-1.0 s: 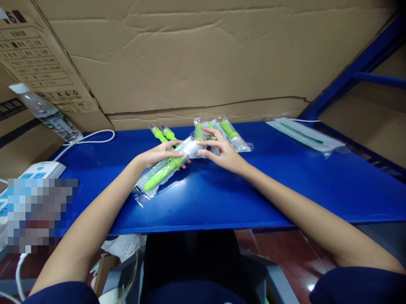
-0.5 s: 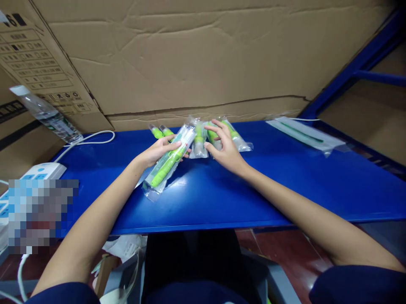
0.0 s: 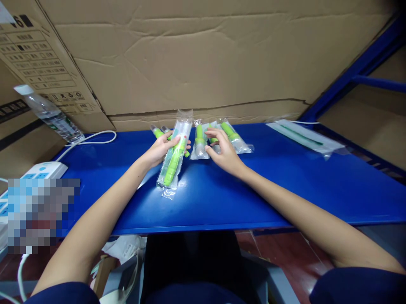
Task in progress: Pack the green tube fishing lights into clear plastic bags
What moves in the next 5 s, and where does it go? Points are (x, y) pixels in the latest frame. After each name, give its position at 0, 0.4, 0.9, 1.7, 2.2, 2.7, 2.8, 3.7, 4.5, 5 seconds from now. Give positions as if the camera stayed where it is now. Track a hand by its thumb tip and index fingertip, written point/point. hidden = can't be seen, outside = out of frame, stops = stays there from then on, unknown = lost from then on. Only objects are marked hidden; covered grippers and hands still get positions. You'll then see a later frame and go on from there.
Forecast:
green tube light in clear bag: (176, 156) (183, 165) (177, 175) (172, 182) (172, 182) (175, 185) (175, 185) (178, 185) (179, 186) (183, 184)
left hand: (183, 136)/(183, 133) (192, 141)/(196, 143) (188, 140)/(185, 137) (186, 141)/(184, 134) (187, 140)/(182, 134) (188, 144)/(189, 139) (188, 144)/(190, 139) (189, 146)/(190, 143) (191, 146)/(187, 147) (194, 142)/(188, 143)
right hand: (205, 148)/(202, 134) (202, 149)/(194, 131) (196, 157)/(188, 137) (196, 159)/(188, 143) (198, 155)/(188, 145) (197, 157)/(186, 145) (196, 158)/(186, 146) (198, 149)/(197, 147) (202, 149)/(195, 152) (198, 145)/(199, 155)

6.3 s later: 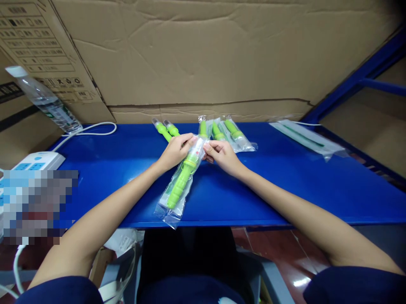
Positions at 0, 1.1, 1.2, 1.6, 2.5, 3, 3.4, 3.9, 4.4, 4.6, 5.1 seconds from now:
green tube light in clear bag: (183, 178) (179, 132) (184, 130) (203, 127) (195, 131) (199, 134) (197, 135) (196, 138) stops
clear plastic bag with paper insert: (304, 138) (304, 138) (304, 138) (304, 138) (304, 138) (304, 138) (304, 138) (314, 138) (301, 136) (297, 137) (269, 113)
left hand: (197, 138)/(188, 148) (151, 115)/(154, 119) (156, 116)/(158, 119) (175, 125)/(174, 127) (189, 133)/(190, 131) (200, 146)/(198, 133) (193, 148)/(196, 143) (182, 140)/(185, 139) (181, 140)/(184, 140) (180, 140)/(183, 139) (173, 136)/(175, 134)
right hand: (202, 145)/(205, 158) (204, 142)/(199, 143) (204, 142)/(204, 139) (226, 123)/(229, 123) (201, 151)/(195, 133) (210, 146)/(200, 139) (201, 155)/(200, 148) (279, 125)/(292, 118) (287, 136)/(289, 134) (285, 137)/(284, 137) (266, 116)/(263, 116)

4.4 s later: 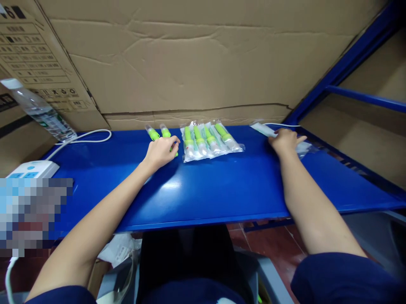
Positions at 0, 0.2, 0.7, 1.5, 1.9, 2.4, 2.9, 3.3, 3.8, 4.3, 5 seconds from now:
clear plastic bag with paper insert: (283, 137) (280, 137) (252, 118) (193, 143) (148, 131) (137, 144) (134, 144) (135, 145) (144, 145) stops
green tube fishing light: (167, 134) (167, 134) (167, 134) (167, 134) (167, 134) (167, 134) (158, 138) (172, 132) (205, 128) (199, 137) (211, 134)
left hand: (175, 145)/(178, 144) (174, 144)/(177, 144) (167, 141)/(169, 139) (181, 137)/(170, 125) (138, 128)/(126, 122) (135, 140)/(120, 128) (146, 152)/(151, 147) (158, 164)/(154, 144) (165, 157)/(155, 143) (163, 166)/(156, 147) (168, 158)/(163, 151)
right hand: (272, 138)/(273, 135) (270, 138)/(269, 138) (251, 120)/(248, 120) (205, 143)/(195, 144) (198, 149)/(188, 142) (169, 132)/(171, 130) (159, 131)/(167, 136) (187, 117)/(188, 125) (212, 119)/(214, 123) (194, 139)/(201, 133) (197, 135)/(203, 127)

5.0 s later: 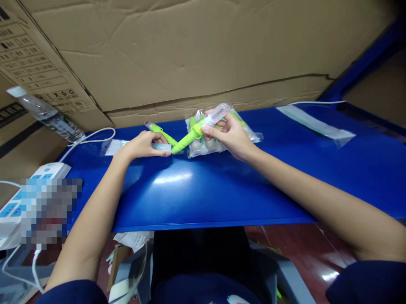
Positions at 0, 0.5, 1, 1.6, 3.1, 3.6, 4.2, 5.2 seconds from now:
clear plastic bag with paper insert: (138, 148) (149, 153) (148, 148) (157, 147) (165, 139) (169, 145) stops
green tube fishing light: (199, 131) (192, 130) (182, 140) (176, 143) (173, 143) (175, 146) (173, 144) (171, 145)
left hand: (171, 155)/(166, 146) (181, 161)/(181, 136) (172, 149)/(178, 130) (174, 147)/(180, 133) (188, 146)/(193, 136) (189, 148)/(193, 135) (191, 148)/(194, 134) (189, 145)/(192, 122)
right hand: (199, 127)/(207, 117) (207, 113)/(212, 117) (200, 130)/(201, 130) (199, 144)/(203, 139) (202, 149)/(208, 140) (198, 146)/(201, 137) (196, 150)/(201, 145) (201, 128)/(199, 127)

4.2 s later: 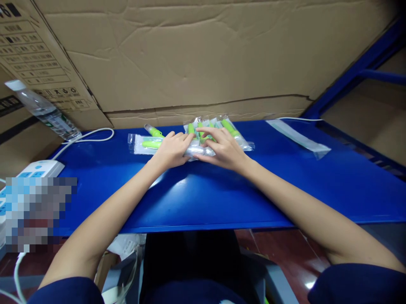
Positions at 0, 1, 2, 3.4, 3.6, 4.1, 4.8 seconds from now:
clear plastic bag with paper insert: (168, 147) (170, 149) (192, 175) (190, 189) (191, 187) (195, 178) (196, 178)
green tube fishing light: (173, 148) (171, 149) (193, 171) (191, 182) (191, 181) (195, 172) (196, 171)
left hand: (189, 153)/(193, 139) (187, 149)/(191, 129) (199, 137)/(196, 147) (194, 142)/(191, 137) (196, 140)/(192, 137) (194, 141)/(192, 138) (195, 134)/(187, 138)
right hand: (195, 155)/(199, 151) (201, 134)/(198, 134) (198, 136)/(203, 128) (195, 144)/(197, 140) (196, 144)/(196, 138) (203, 139)/(197, 138) (204, 138)/(199, 143)

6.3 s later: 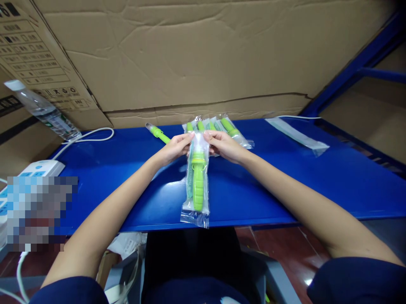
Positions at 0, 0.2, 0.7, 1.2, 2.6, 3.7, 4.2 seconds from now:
clear plastic bag with paper insert: (198, 179) (198, 179) (198, 179) (199, 178) (200, 144) (186, 134) (180, 130)
green tube fishing light: (198, 173) (198, 173) (198, 173) (199, 172) (201, 143) (188, 131) (186, 130)
left hand: (199, 134)/(199, 141) (199, 134)/(199, 143) (200, 135)/(198, 145) (202, 135)/(198, 146) (204, 140)/(200, 144) (183, 138)/(187, 137) (158, 112)/(182, 132)
right hand: (202, 134)/(204, 144) (202, 133)/(206, 145) (201, 135)/(210, 147) (201, 134)/(211, 147) (224, 111)/(221, 124) (227, 106)/(214, 119) (207, 125)/(206, 133)

